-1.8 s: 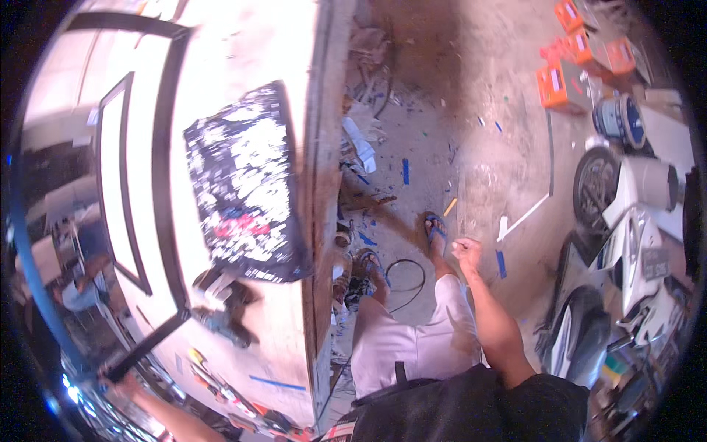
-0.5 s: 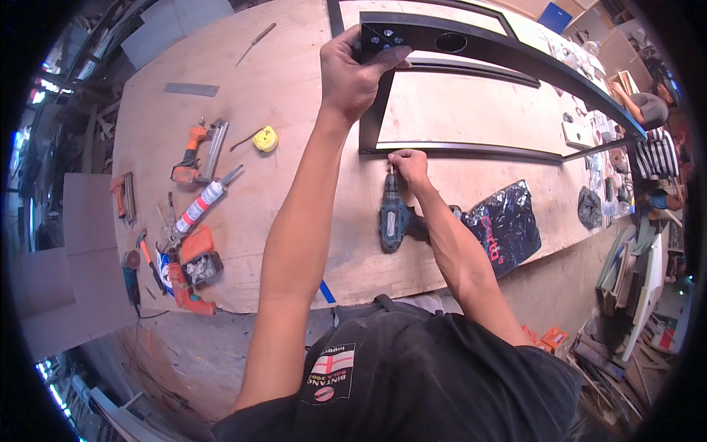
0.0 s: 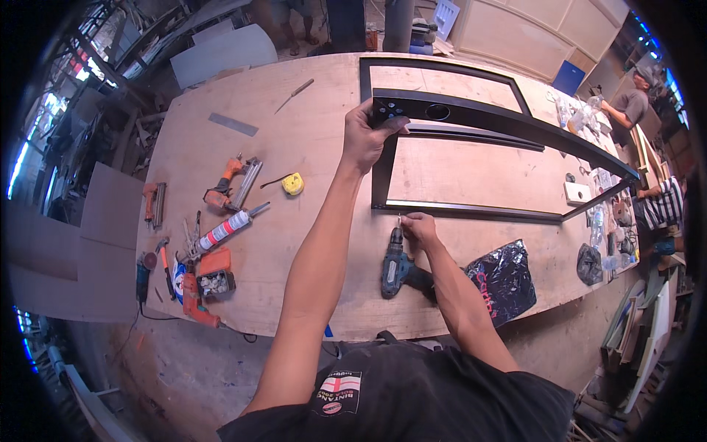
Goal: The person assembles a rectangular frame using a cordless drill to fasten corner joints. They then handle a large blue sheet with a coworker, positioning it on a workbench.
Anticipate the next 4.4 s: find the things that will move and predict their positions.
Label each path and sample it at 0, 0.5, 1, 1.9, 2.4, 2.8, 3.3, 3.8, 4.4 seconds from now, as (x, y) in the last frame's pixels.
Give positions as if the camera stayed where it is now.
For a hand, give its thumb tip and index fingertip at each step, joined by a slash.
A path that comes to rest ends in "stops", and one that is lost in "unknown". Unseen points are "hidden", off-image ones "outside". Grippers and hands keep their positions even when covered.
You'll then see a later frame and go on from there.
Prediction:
black rectangular frame: (521, 125) (531, 130) (532, 129) (533, 131) (533, 133) stops
teal cordless drill: (398, 271) (398, 270) (395, 292) (396, 216) (397, 219) (387, 225) (396, 222) (405, 221) (391, 224)
right hand: (403, 218)/(406, 217) (415, 282)/(401, 247) (413, 303)/(405, 261) (391, 226)/(418, 162) (395, 215)/(421, 159) (392, 217)/(416, 163) (404, 216)/(427, 195) (410, 220)/(431, 205) (397, 219)/(420, 170)

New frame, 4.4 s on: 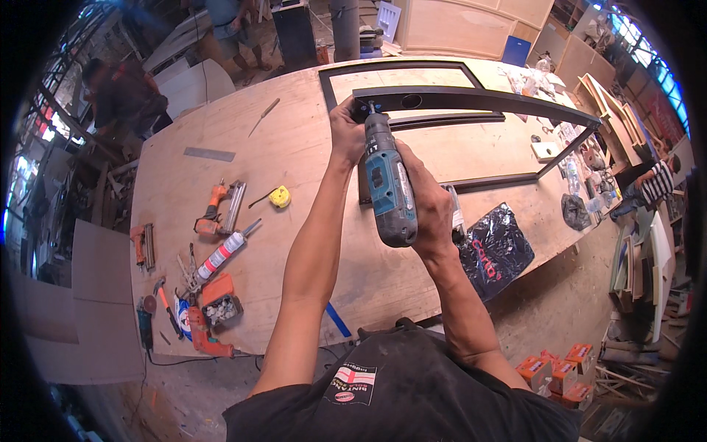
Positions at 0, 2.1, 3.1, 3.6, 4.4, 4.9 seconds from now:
black rectangular frame: (489, 101) (484, 252) (487, 319) (491, 319) (511, 182) (513, 105)
teal cordless drill: (390, 188) (397, 290) stops
left hand: (385, 116)/(381, 101) (394, 274)/(388, 262) (400, 293)/(395, 293) (399, 296)/(395, 296) (322, 190)/(359, 193) (507, 108)/(508, 77)
right hand: (391, 191)/(403, 142) (598, 213)/(578, 205) (566, 270)/(559, 272) (561, 274)/(555, 278) (587, 176)/(577, 170) (549, 115)/(539, 119)

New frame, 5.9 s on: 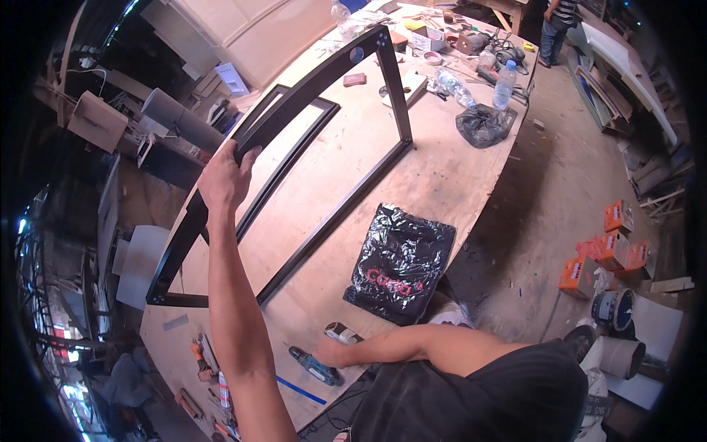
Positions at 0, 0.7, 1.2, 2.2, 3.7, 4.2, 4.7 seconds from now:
black rectangular frame: (260, 130) (258, 133) (263, 123) (287, 115) (453, 265) (460, 278) (463, 281)
teal cordless drill: (320, 367) (365, 312) (479, 147) (459, 153) (471, 131) stops
left hand: (258, 149)/(238, 155) (257, 153)/(235, 148) (337, 70)/(322, 62) (369, 61)/(358, 51) (507, 230)/(493, 226) (509, 246)/(499, 241) (511, 249)/(504, 246)
right hand: (328, 362)/(328, 355) (392, 327)/(367, 280) (483, 174)/(473, 149) (477, 150)/(454, 137) (496, 178)/(476, 176) (475, 185)/(470, 194) (479, 191)/(476, 192)

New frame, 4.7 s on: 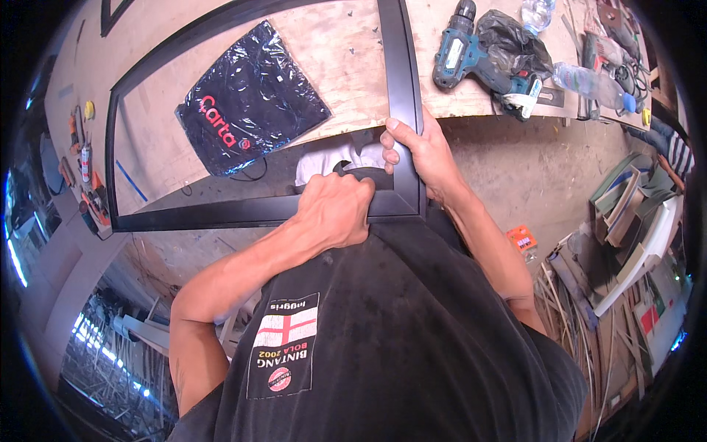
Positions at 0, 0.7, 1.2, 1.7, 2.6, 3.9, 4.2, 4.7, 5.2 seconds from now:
black rectangular frame: (254, 211) (256, 215) (255, 216) (164, 176) hidden hidden hidden hidden hidden
left hand: (352, 214)/(352, 201) (355, 221)/(351, 209) (353, 220)/(349, 210) (295, 188)/(299, 166) unknown
right hand: (387, 121)/(391, 112) (390, 124)/(392, 115) (391, 121)/(392, 111) (467, 3)/outside unknown

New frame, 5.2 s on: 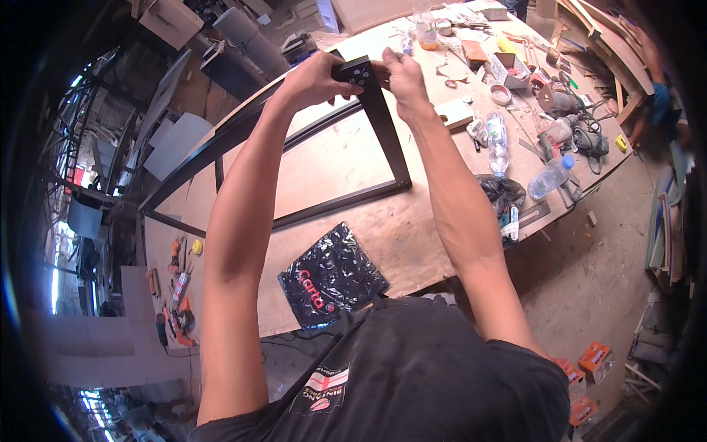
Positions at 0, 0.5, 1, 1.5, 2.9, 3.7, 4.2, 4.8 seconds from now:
teal cordless drill: (497, 215) (497, 215) (497, 215) (497, 215) (497, 215) (497, 215) (459, 220) (434, 198)
right hand: (387, 47)/(378, 56) (361, 43)/(359, 54) (362, 41)/(361, 51) (387, 52)/(388, 59) (457, 165)/(461, 171) (461, 163)/(469, 156) (477, 232)/(469, 195) (461, 205)/(450, 167)

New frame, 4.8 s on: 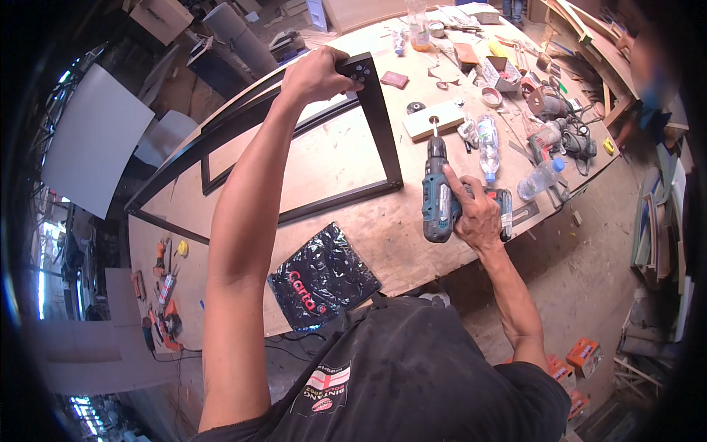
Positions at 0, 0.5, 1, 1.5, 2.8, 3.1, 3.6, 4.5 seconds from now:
teal cordless drill: (440, 197) (403, 172) (396, 160) (394, 158) (432, 211) (442, 221) stops
left hand: (358, 88)/(351, 78) (360, 89)/(353, 78) (358, 88)/(351, 79) (358, 87)/(352, 76) (360, 84)/(353, 70) (372, 75)/(359, 75) (357, 85)/(347, 79) (355, 90)/(349, 79)
right hand: (455, 205)/(446, 167) (407, 172)/(419, 122) (399, 166)/(411, 115) (395, 161)/(405, 109) (446, 209)/(438, 178) (460, 226)/(444, 196) (400, 216)/(405, 212) (454, 160)/(452, 156)

